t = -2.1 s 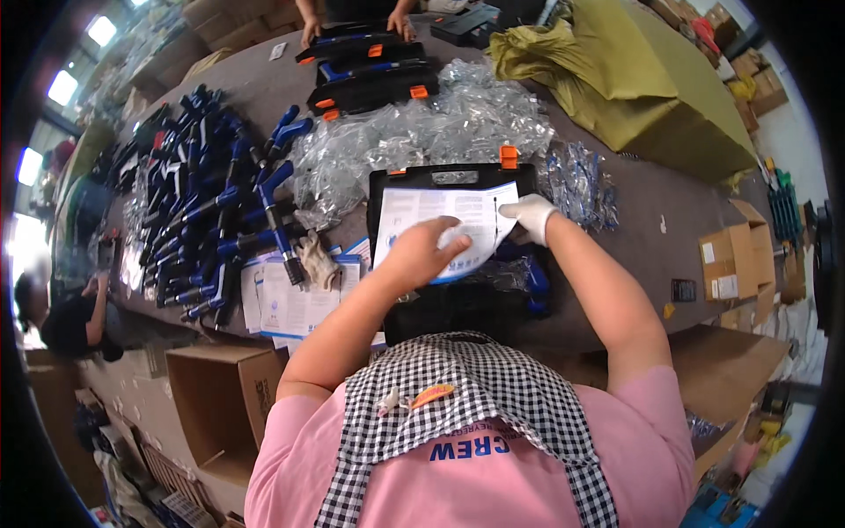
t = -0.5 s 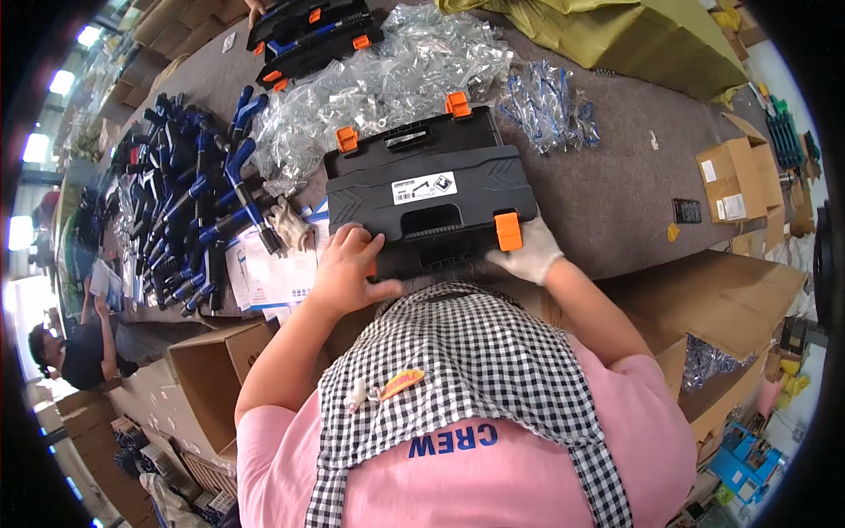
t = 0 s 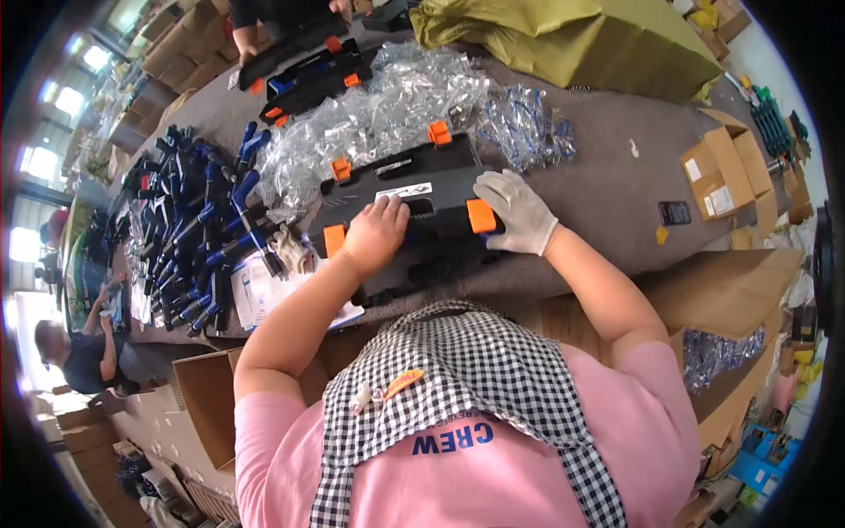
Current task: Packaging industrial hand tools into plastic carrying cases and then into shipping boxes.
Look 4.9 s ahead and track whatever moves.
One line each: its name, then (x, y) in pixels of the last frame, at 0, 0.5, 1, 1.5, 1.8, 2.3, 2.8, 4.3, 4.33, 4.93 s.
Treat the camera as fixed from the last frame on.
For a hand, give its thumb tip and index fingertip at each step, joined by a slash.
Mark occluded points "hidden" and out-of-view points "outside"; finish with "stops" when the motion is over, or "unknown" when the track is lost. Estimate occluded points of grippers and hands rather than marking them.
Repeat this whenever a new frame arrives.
black tool case with orange latches: (412, 224) (407, 215) (405, 209) (342, 253) (146, 398) (296, 389) (284, 389) hidden hidden hidden
clear bag of metal parts: hidden hidden hidden hidden hidden hidden hidden (394, 276) (399, 274) (413, 262)
bagged blue safety glasses: hidden hidden hidden hidden hidden hidden hidden (510, 123) (497, 129) (442, 248)
left hand: (398, 235)/(399, 210) (356, 244)/(338, 198) (358, 251)/(339, 209) (331, 293)/(322, 296) (183, 415)/(183, 414) (307, 387)/(304, 387) (269, 380)/(271, 387) (391, 292)/(394, 267) (395, 295)/(401, 263) (410, 287)/(406, 281)
right hand: (492, 237)/(474, 191) (479, 204)/(467, 168) (481, 207)/(475, 178) (417, 190)/(423, 148) (284, 366)/(237, 359) (271, 387)/(274, 384) (249, 387)/(243, 385) (521, 111)/(524, 99) (521, 116)/(521, 103) (473, 239)/(469, 239)

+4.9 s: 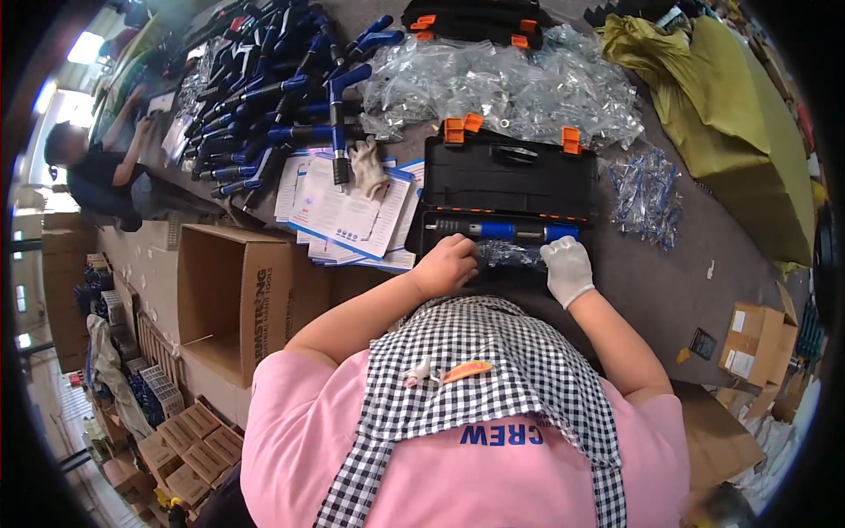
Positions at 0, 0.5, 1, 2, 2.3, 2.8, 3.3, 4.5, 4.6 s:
black tool case with orange latches: (507, 214) (507, 214) (507, 214) (507, 214) (507, 214) (507, 214) (504, 219) (516, 256) (516, 254)
white and blue instruction sheet: (349, 205) (349, 205) (345, 206) (345, 202) (453, 212) (516, 215) (514, 212) hidden hidden
clear bag of metal parts: (486, 252) (465, 255) (465, 255) (465, 255) hidden hidden hidden hidden hidden
left hand: (471, 275)/(471, 269) (376, 265)/(376, 225) (385, 265)/(381, 232) (357, 221)/(354, 224) (501, 261)/(499, 248) (500, 227)/(502, 198) (460, 129)/(440, 129) (495, 253)/(509, 224) (491, 253)/(504, 222)
right hand: (550, 266)/(547, 263) (534, 258)/(534, 255) (541, 263)/(540, 243) (504, 240)/(510, 222) (510, 208)/(506, 215) (563, 209)/(587, 177) (533, 274)/(533, 252) (581, 287)/(588, 243) (580, 281)/(585, 241)

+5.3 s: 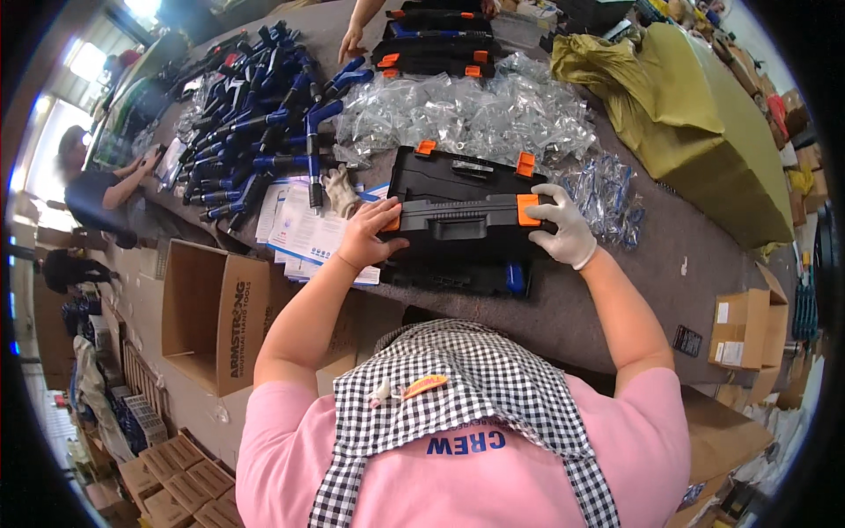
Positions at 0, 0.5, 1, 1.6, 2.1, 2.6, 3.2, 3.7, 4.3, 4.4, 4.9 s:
black tool case with orange latches: (462, 227) (462, 239) (307, 268) (252, 312) (289, 343) hidden hidden hidden hidden hidden hidden
clear bag of metal parts: hidden hidden hidden hidden hidden hidden (355, 140) (349, 134) (406, 238) (402, 237) (398, 241)
bagged blue safety glasses: hidden hidden hidden hidden hidden hidden (602, 183) (591, 182) (464, 253) stops
left hand: (403, 245)/(401, 207) (417, 235)/(411, 190) (309, 307)/(302, 302) (270, 309)/(269, 317) (319, 334)/(318, 336) (280, 186)/(274, 181) (356, 181)/(355, 161) (352, 158)/(352, 155) (417, 275)/(421, 263) (406, 279)/(410, 266) (370, 265)/(365, 243)
right hand: (536, 237)/(531, 211) (529, 244)/(525, 220) (481, 234)/(478, 215) (304, 256)/(286, 249) (339, 236)/(334, 230) (456, 242)/(455, 236) (593, 184)/(614, 178) (592, 172)/(599, 152) (476, 263)/(482, 234) (478, 264)/(479, 248) (494, 270)/(479, 246)

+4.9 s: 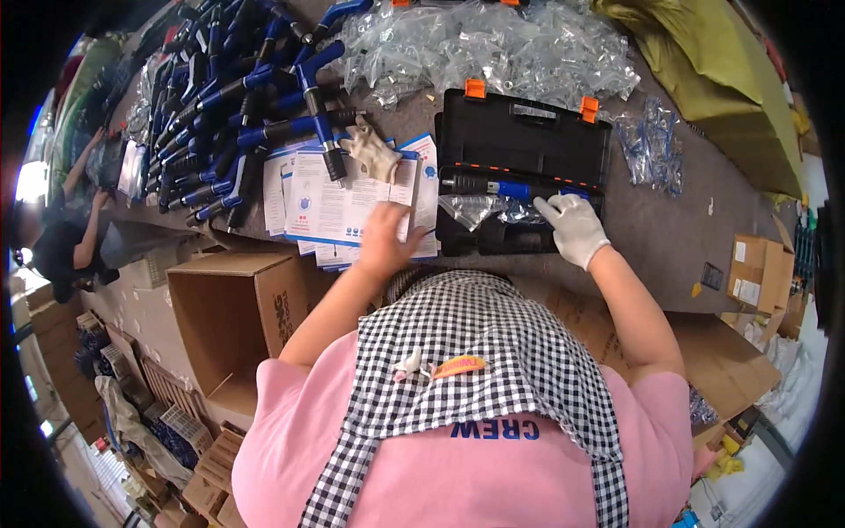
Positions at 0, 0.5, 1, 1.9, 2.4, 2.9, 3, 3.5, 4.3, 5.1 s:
black tool case with orange latches: (522, 176) (522, 176) (522, 176) (522, 176) (509, 183) (524, 207) (523, 209) (524, 211) (530, 191) (449, 389)
white and blue instruction sheet: (350, 201) (351, 196) (432, 190) (516, 173) (523, 166) hidden hidden hidden hidden hidden
left hand: (423, 237)/(413, 212) (380, 250)/(380, 225) (451, 235)/(460, 219) (515, 158)/(512, 137) (464, 77)/(442, 81) (484, 273)/(500, 213) (487, 267)/(502, 210) (520, 207)/(530, 184) (451, 197)/(465, 155) (428, 384)/(397, 365)
right hand: (561, 227)/(542, 201) (537, 234)/(531, 213) (475, 179)/(465, 187) (541, 232)/(543, 204) (564, 210)/(564, 210) (554, 222)/(564, 200) (568, 241)/(580, 218) (584, 246)/(587, 206) (589, 208)/(589, 187) (550, 344)/(554, 368)

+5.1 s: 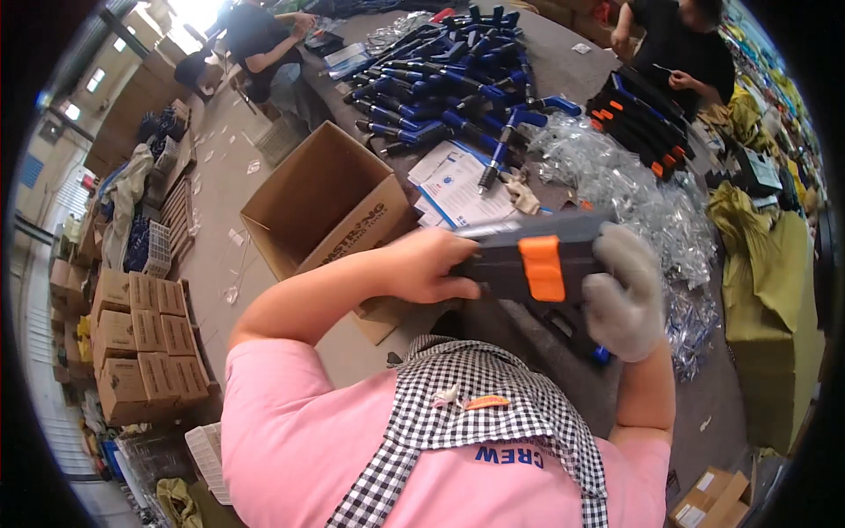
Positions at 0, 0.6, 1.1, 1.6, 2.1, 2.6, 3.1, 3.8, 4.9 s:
black tool case with orange latches: (515, 261) (353, 221) (340, 245) hidden hidden hidden hidden hidden hidden
white and blue instruction sheet: (465, 191) (465, 191) (465, 191) (465, 191) (465, 191) (465, 191) (465, 191) (465, 191) (481, 202)
clear bag of metal parts: hidden hidden hidden hidden (577, 132) (544, 286) (540, 290) stops
bagged blue safety glasses: hidden hidden hidden hidden hidden (692, 322) (640, 314) (573, 310) (586, 298)
left hand: (469, 293)/(460, 267) (361, 229)/(357, 229) (362, 244)/(359, 245) (523, 163)/(522, 162) (570, 147)/(568, 146) (532, 266)/(535, 264) (528, 293)/(530, 287) (482, 260)/(490, 224) (468, 262)/(488, 240)
right hand: (589, 284)/(597, 266) (494, 195)/(485, 174) (503, 237)/(503, 229) (547, 295)/(549, 294) (648, 364)/(659, 363) (687, 322)/(703, 309) (636, 338)/(652, 324) (581, 336)/(584, 325) (535, 307)/(541, 296)

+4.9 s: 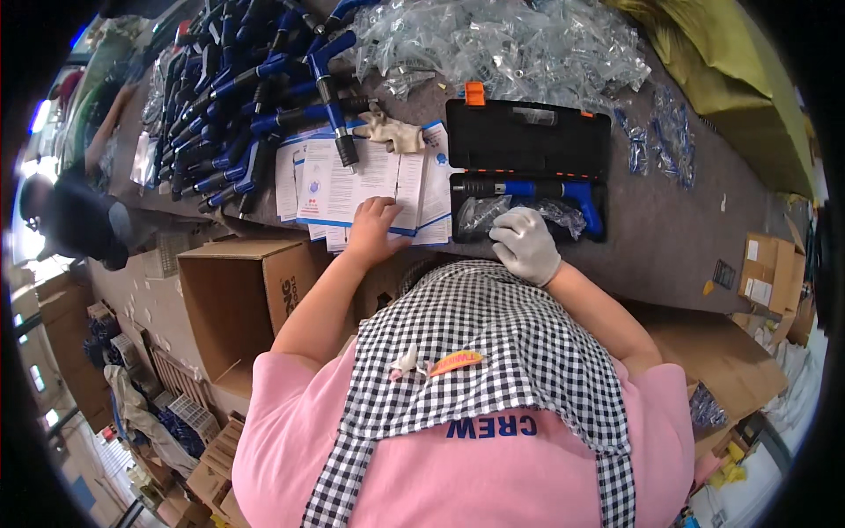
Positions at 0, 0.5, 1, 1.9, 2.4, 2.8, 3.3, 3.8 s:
black tool case with orange latches: (528, 174) (528, 174) (528, 174) (528, 174) (528, 174) (530, 197) (517, 201) (514, 205)
white and blue instruction sheet: (359, 185) (360, 187) (359, 187) (528, 174) (531, 174) (518, 195) hidden hidden
left hand: (401, 242)/(399, 207) (408, 242)/(401, 211) (392, 240)/(395, 217) (523, 203)/(530, 169) (476, 118)/(462, 94) (458, 122)/(477, 137) (477, 257)/(495, 217) (472, 252)/(497, 203)
right hand: (498, 245)/(496, 234) (490, 250)/(490, 244) (485, 248)/(486, 242) (568, 183)/(569, 185) (549, 221)/(546, 208) (550, 212)/(547, 203) (635, 228)/(639, 217) (579, 227)/(569, 193)

